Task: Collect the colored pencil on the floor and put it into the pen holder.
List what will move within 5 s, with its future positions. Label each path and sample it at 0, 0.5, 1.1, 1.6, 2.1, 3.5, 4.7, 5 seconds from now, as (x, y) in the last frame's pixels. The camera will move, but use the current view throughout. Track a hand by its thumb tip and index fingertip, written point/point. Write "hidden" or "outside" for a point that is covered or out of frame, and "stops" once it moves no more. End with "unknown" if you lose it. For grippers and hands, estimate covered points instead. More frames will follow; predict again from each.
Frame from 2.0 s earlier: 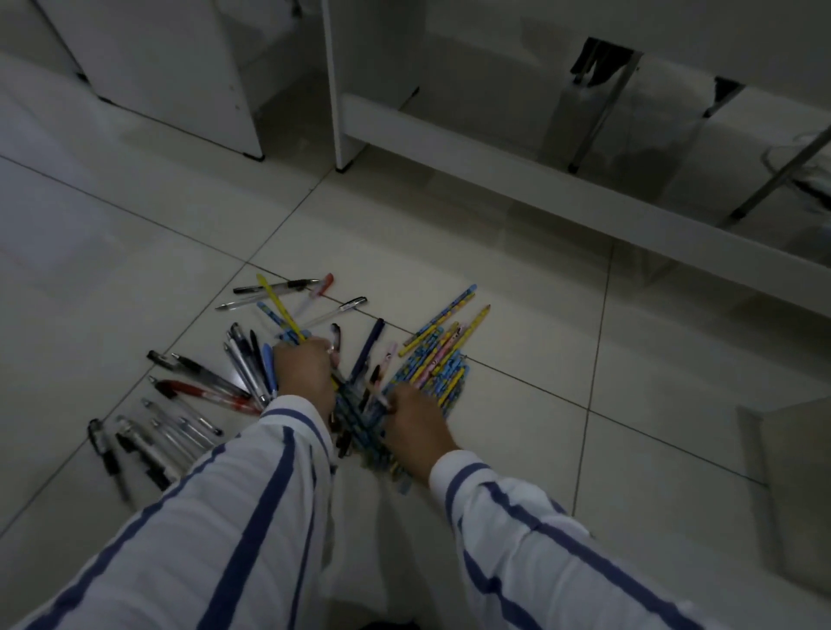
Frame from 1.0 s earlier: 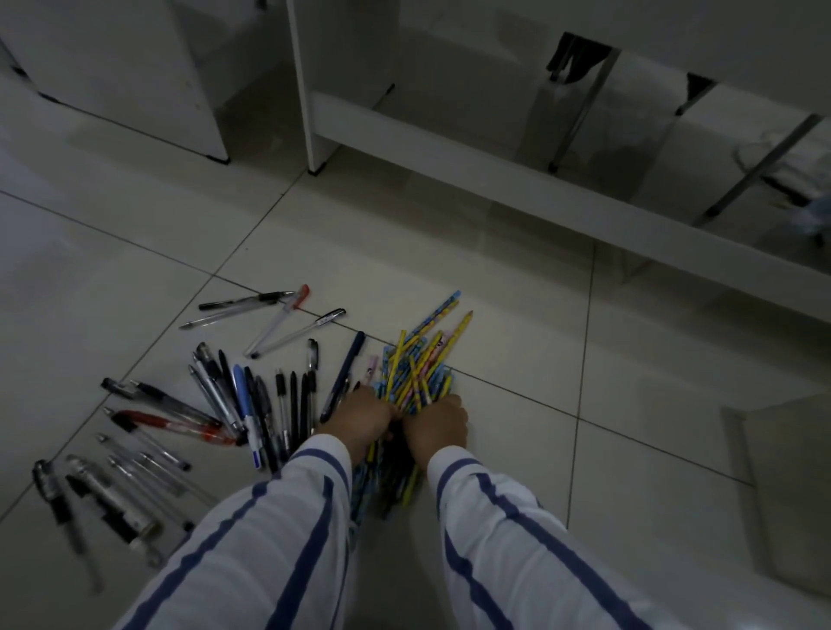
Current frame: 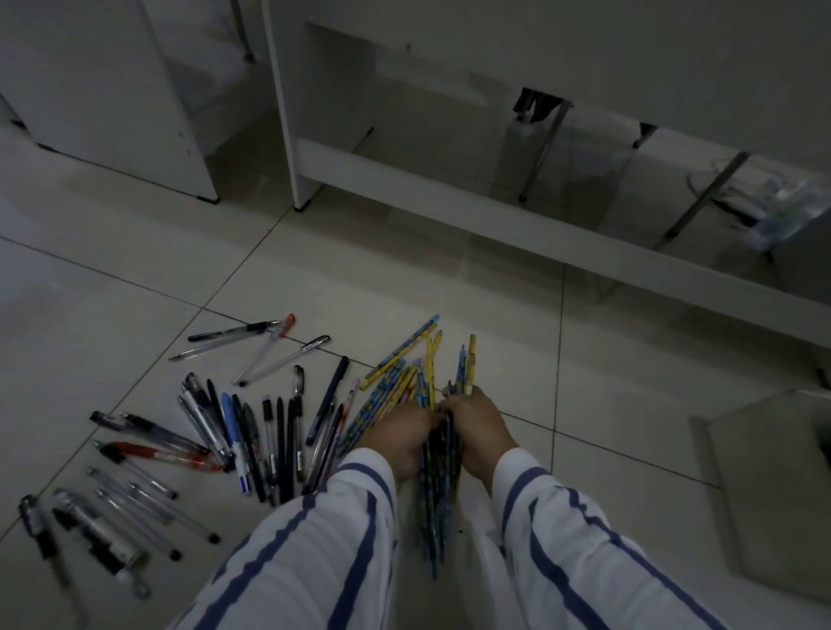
bunch of blue and yellow pencils: (440, 455) (628, 428) outside outside outside outside outside outside
left hand: (439, 425)/(456, 425) (602, 397)/(627, 398) outside outside outside outside outside outside
right hand: (444, 403)/(440, 393) (605, 380)/(596, 368) outside outside outside outside outside outside

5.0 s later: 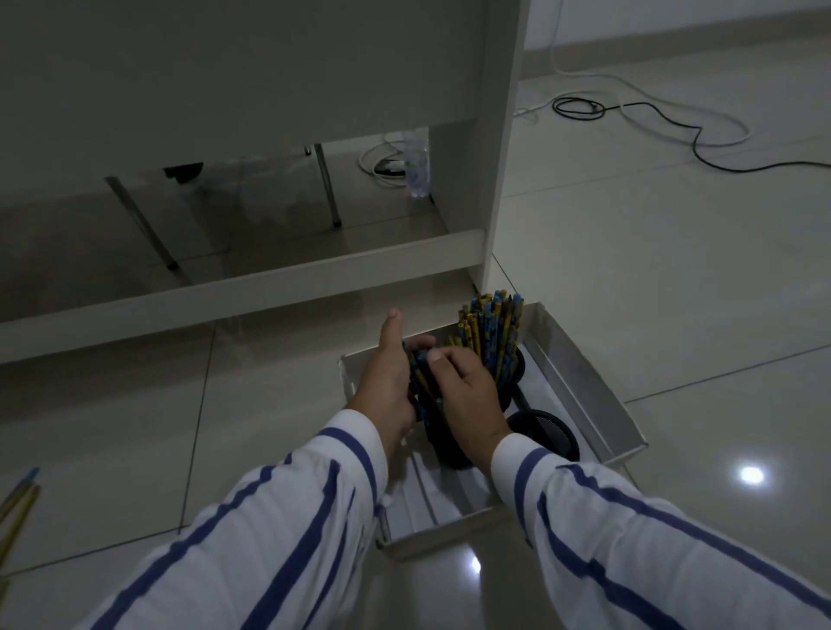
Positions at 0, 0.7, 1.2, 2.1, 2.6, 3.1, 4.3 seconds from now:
bunch of blue and yellow pencils: (426, 387) (432, 389) (435, 390) (389, 419) (351, 444) hidden hidden
bunch of yellow, blue and pink pencils: (17, 516) (17, 516) (17, 516) (17, 516) (17, 516) (17, 516) outside
left hand: (400, 307)/(439, 340) (418, 354)/(450, 365) (411, 351)/(442, 367) (328, 353)/(338, 337) outside outside outside
right hand: (429, 351)/(422, 362) (434, 361)/(436, 341) (453, 345)/(442, 343) (349, 344)/(346, 347) outside/(3, 391) outside outside

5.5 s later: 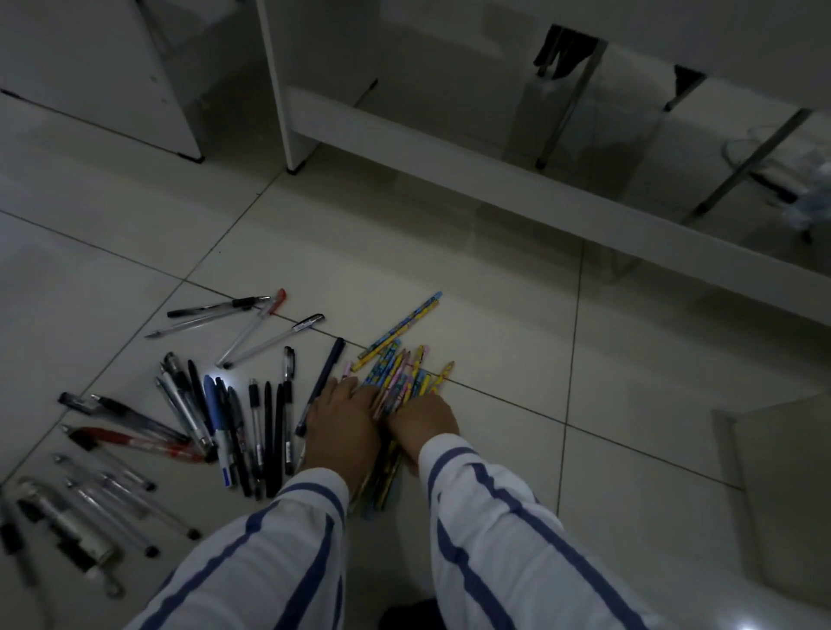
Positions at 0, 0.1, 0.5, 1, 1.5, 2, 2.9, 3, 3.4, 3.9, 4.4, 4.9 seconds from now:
bunch of yellow, blue and pink pencils: (393, 409) (393, 409) (401, 408) (426, 383) (433, 388) (409, 394) (344, 384) (348, 382) (371, 393) (370, 378) (343, 376) (339, 379)
left hand: (376, 416)/(375, 386) (375, 421)/(375, 391) (370, 425)/(373, 403) (433, 436)/(433, 407) (431, 421)/(440, 413) (426, 414)/(439, 397) (348, 398)/(346, 394) (348, 400)/(346, 394) (376, 406)/(386, 399) (395, 399)/(400, 369) (358, 383)/(363, 376) (355, 385)/(358, 373)
right hand: (393, 408)/(409, 416) (394, 405)/(402, 428) (399, 410)/(403, 421) (416, 362)/(420, 367) (436, 353)/(429, 360) (412, 382)/(396, 403) (386, 400)/(398, 396) (384, 405)/(387, 409) (385, 398)/(391, 409) (370, 367)/(370, 376) (387, 342)/(387, 356) (379, 329)/(384, 327)

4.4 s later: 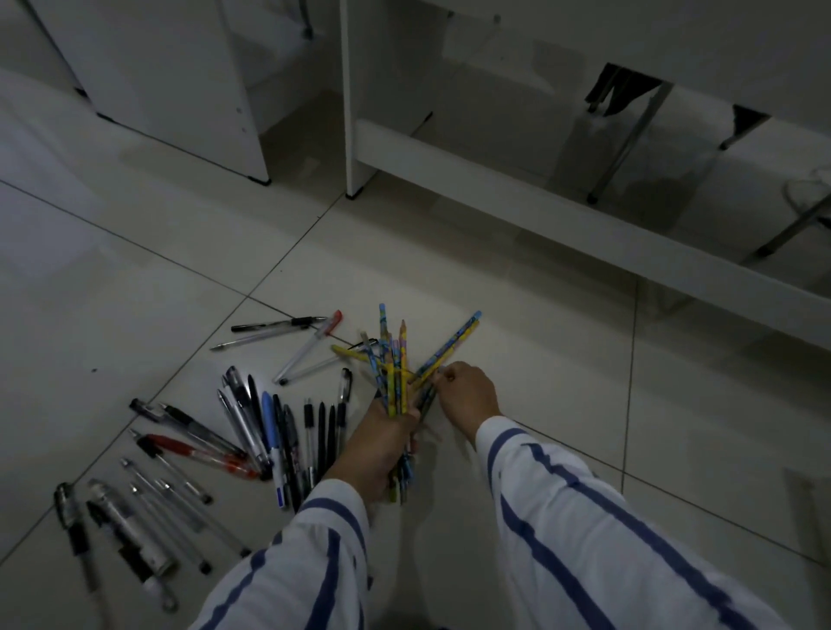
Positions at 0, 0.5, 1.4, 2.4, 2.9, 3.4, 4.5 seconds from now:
bunch of yellow, blue and pink pencils: (397, 403) (391, 405) (402, 418) (401, 450) (396, 458) (396, 479) outside
left hand: (413, 412)/(418, 405) (410, 414)/(411, 401) (418, 427)/(424, 409) (419, 472)/(415, 449) (416, 474)/(420, 456) (388, 487)/(392, 469) outside
right hand: (441, 371)/(440, 385) (432, 357)/(436, 355) (418, 419)/(426, 414) (446, 430)/(450, 430) (381, 350)/(387, 354) (377, 370)/(373, 358) (806, 397)/(792, 384)

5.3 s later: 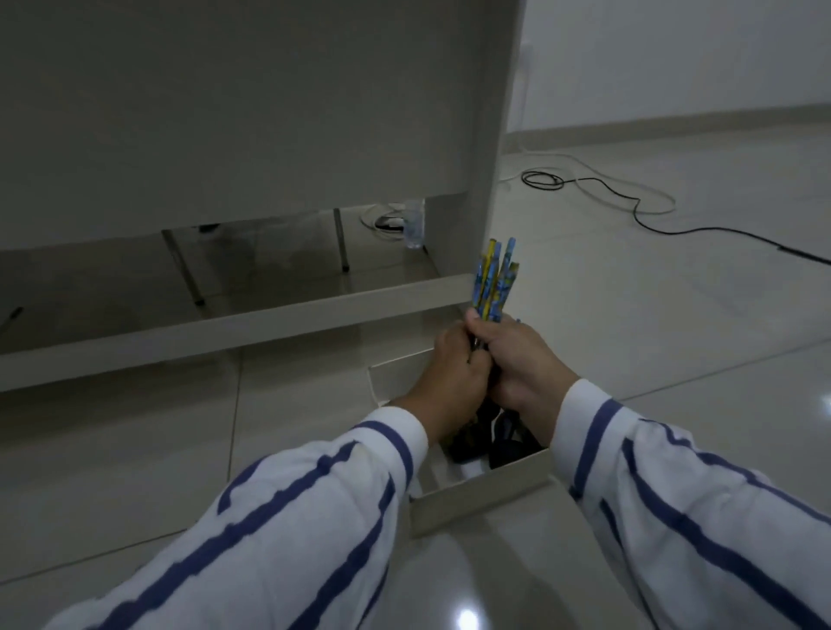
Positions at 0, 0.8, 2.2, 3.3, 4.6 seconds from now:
bunch of yellow, blue and pink pencils: (487, 325) (499, 325) (488, 355) (478, 370) (469, 378)
left hand: (485, 347)/(496, 326) (485, 357)/(493, 340) (482, 382)/(478, 358) (468, 399)/(453, 353) (443, 352)/(423, 337)
right hand: (465, 311)/(455, 319) (468, 331)/(470, 322) (468, 379)/(459, 357) (470, 398)/(463, 383) (467, 372)/(458, 339)

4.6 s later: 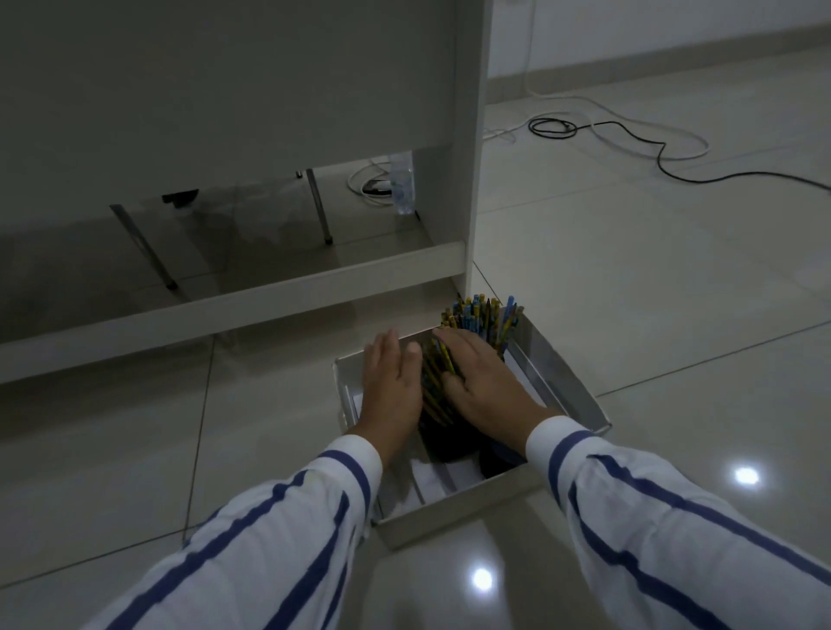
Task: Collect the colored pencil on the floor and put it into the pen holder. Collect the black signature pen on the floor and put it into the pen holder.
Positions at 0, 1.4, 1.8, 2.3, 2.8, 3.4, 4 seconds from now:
bunch of yellow, blue and pink pencils: (435, 383) (429, 394) (415, 391) (396, 387) hidden hidden hidden
left hand: (414, 344)/(394, 324) (413, 349)/(407, 337) (331, 353)/(334, 335) (106, 417)/(137, 387) outside outside outside
right hand: (444, 366)/(434, 327) (439, 359)/(436, 347) (361, 353)/(361, 355) (128, 416)/(130, 391) outside outside outside

